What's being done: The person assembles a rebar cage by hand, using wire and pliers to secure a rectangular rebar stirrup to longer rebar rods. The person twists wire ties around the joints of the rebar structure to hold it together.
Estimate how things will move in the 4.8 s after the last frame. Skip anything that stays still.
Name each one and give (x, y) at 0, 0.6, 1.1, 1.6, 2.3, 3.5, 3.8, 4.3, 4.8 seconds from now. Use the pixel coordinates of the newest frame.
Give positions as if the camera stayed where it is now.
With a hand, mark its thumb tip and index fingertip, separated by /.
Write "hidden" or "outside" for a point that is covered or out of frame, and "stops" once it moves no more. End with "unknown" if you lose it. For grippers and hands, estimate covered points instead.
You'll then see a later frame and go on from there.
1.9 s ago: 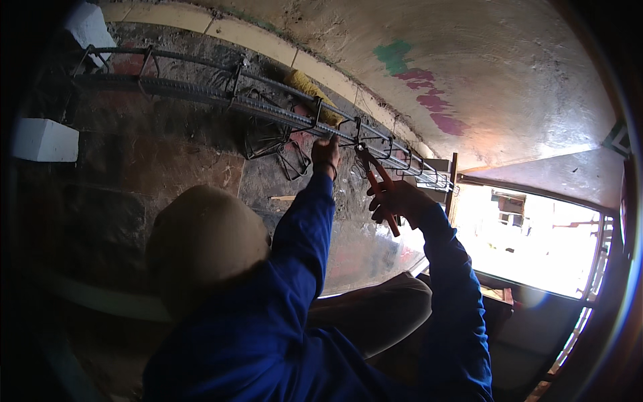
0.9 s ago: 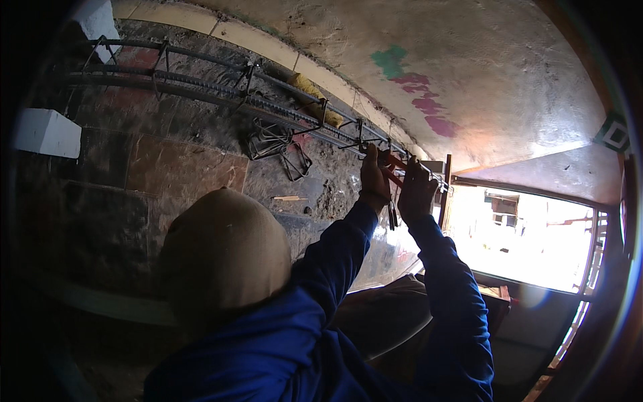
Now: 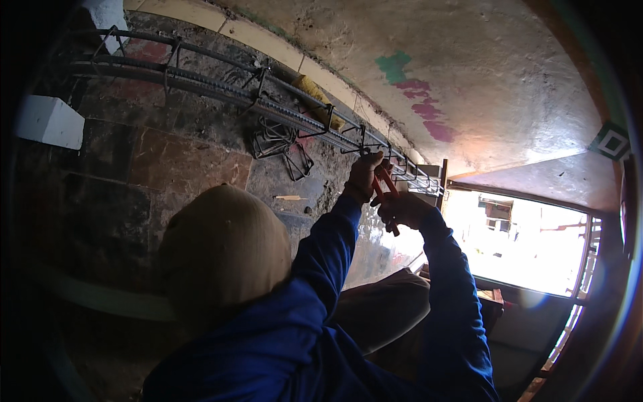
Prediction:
orange-handled pliers: (383, 183) (403, 170) (388, 181) (393, 182) (394, 179) (326, 222) (313, 221) (325, 224) (325, 224)
left hand: (379, 154)/(384, 160) (390, 152)/(389, 150) (379, 163)/(390, 168) (380, 159)/(386, 165) (387, 157)/(390, 169) (309, 197)/(297, 192) (274, 175)/(271, 180) (311, 149)/(302, 152) (323, 165)/(313, 170)
right hand: (387, 204)/(381, 206) (418, 191)/(423, 163) (389, 205)/(384, 209) (393, 202)/(397, 184) (397, 191)/(397, 183) (316, 233)/(310, 226) (303, 234)/(312, 215) (328, 148)/(333, 143) (337, 161)/(335, 158)

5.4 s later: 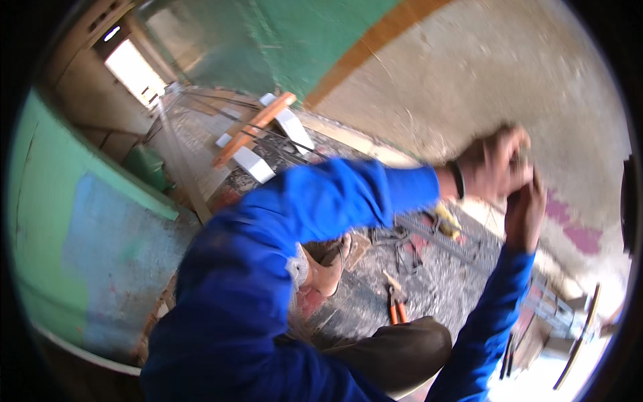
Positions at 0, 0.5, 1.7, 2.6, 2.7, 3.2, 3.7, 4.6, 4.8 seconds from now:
thin piece of tie wire: (524, 159) (450, 209) (441, 190) (441, 196) (448, 195) (489, 216) (479, 224) (479, 217) (479, 213)
left hand: (521, 168)/(511, 149) (444, 211)/(441, 209) (433, 176)/(432, 181) (429, 187)/(426, 194) (440, 181)/(439, 188) (441, 224)/(425, 224) (440, 222)/(437, 220) stops
right hand: (516, 174)/(508, 164) (463, 204)/(452, 208) (460, 195)/(454, 197) (450, 214)/(450, 204) (464, 208)/(463, 197) (493, 219)/(490, 215) (479, 234)/(475, 235) (476, 229)/(477, 228) (478, 224)/(477, 224)

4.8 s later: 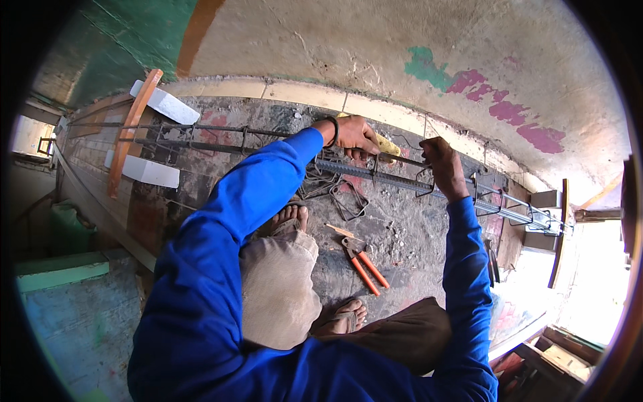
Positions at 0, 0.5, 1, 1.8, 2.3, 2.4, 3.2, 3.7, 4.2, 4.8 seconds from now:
thin piece of tie wire: (425, 134) (403, 136) (386, 137) (392, 151) (379, 148) (375, 149) (391, 153) (379, 147) (372, 153) (378, 153)
left hand: (379, 151)/(374, 151) (398, 138)/(384, 144) (366, 135)/(366, 129) (380, 158)/(373, 156) (382, 149)/(373, 147) (378, 149)/(368, 149) (390, 150)/(382, 152) (379, 143)/(372, 148) (363, 150)/(360, 148) (374, 151)/(372, 153)
right hand: (427, 147)/(424, 146) (417, 133)/(415, 133) (408, 142)/(405, 144) (403, 148)/(400, 151) (383, 150)/(381, 151) (378, 149)/(375, 149) (389, 152)/(385, 152) (382, 151)/(378, 154) (380, 155)/(373, 155) (383, 151)/(382, 153)

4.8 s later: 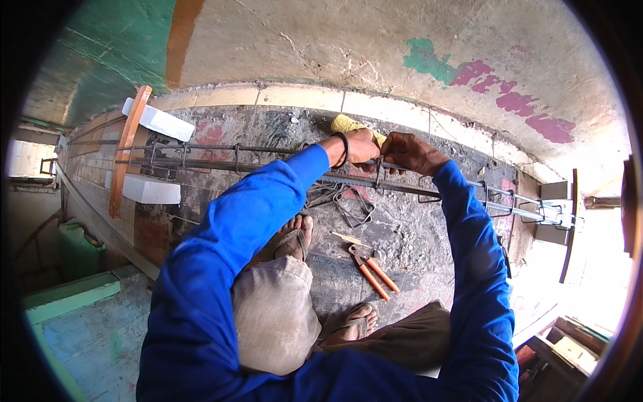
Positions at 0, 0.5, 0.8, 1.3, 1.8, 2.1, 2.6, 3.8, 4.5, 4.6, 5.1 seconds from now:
thin piece of tie wire: (381, 158) (379, 159) (378, 159) (378, 157) (378, 157) (380, 157) (380, 154) (374, 157) (369, 165) stops
left hand: (376, 156)/(375, 157) (370, 162)/(372, 157) (369, 165)/(371, 160) (370, 164)/(375, 157) (372, 157)/(369, 155) (378, 155)/(371, 153) (380, 145)/(371, 145) (365, 140)/(366, 143) (368, 171)/(358, 177) (367, 170)/(358, 176) (373, 186)/(364, 185)

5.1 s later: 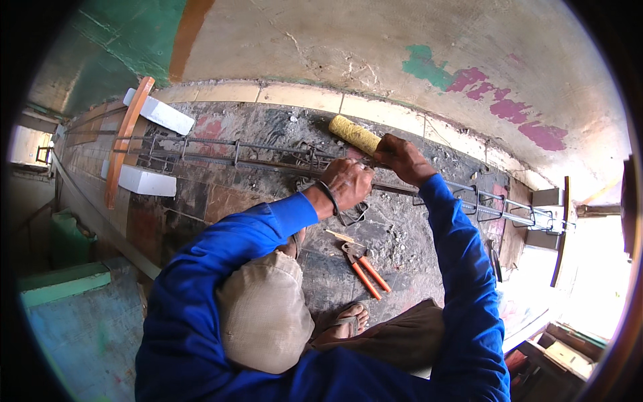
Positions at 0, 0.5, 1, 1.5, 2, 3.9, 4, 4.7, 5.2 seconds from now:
orange-handled pliers: (364, 269) (364, 269) (364, 269) (364, 269) (364, 269) (451, 160) (444, 146) (409, 100) (410, 124)
thin piece of tie wire: (369, 162) (374, 158) (373, 162) (367, 157) (374, 150) (394, 153) (394, 153) hidden hidden
left hand: (369, 183)/(360, 181) (371, 150)/(361, 149) (370, 172)/(372, 164) (373, 163)/(370, 155) (374, 156)/(368, 152) (418, 181)/(407, 170) (442, 166)/(442, 157) (408, 107)/(403, 107) (404, 121)/(407, 108)
right hand: (377, 156)/(380, 152) (379, 165)/(382, 162) (385, 169)/(384, 167) (371, 156)/(375, 151) (378, 146)/(382, 147) (488, 172)/(466, 158) (487, 154)/(468, 131) (471, 120)/(446, 91) (460, 177)/(422, 130)

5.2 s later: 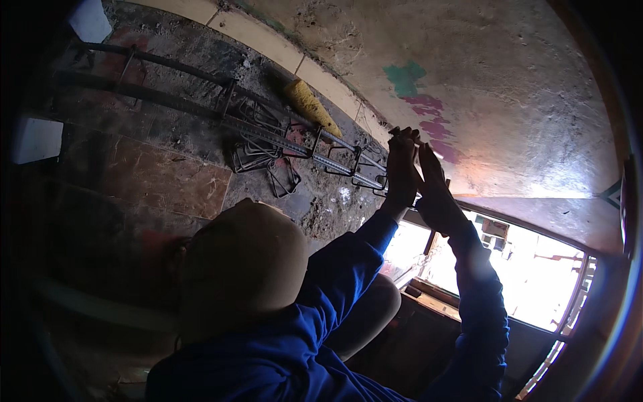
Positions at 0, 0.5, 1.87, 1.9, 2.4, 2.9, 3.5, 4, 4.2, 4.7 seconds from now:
orange-handled pliers: (418, 149) (415, 153) (395, 131) (395, 131) (393, 132) (399, 138) (408, 158) (410, 170) (405, 159) (404, 160)
left hand: (412, 143)/(409, 127) (422, 149)/(414, 144) (399, 133)/(406, 123) (400, 133)/(407, 124) (401, 130)/(406, 125) (397, 130)/(406, 127) (388, 137)/(404, 141) (388, 143)/(402, 149) (386, 139)/(403, 148) (386, 146)/(383, 147)
right hand: (426, 191)/(417, 152) (419, 175)/(425, 139) (412, 143)/(399, 118) (413, 142)/(401, 119) (417, 136)/(414, 126) (415, 139)/(414, 132) (441, 169)/(427, 142) (426, 186)/(425, 186) (428, 170)/(422, 147) (435, 169)/(424, 146)

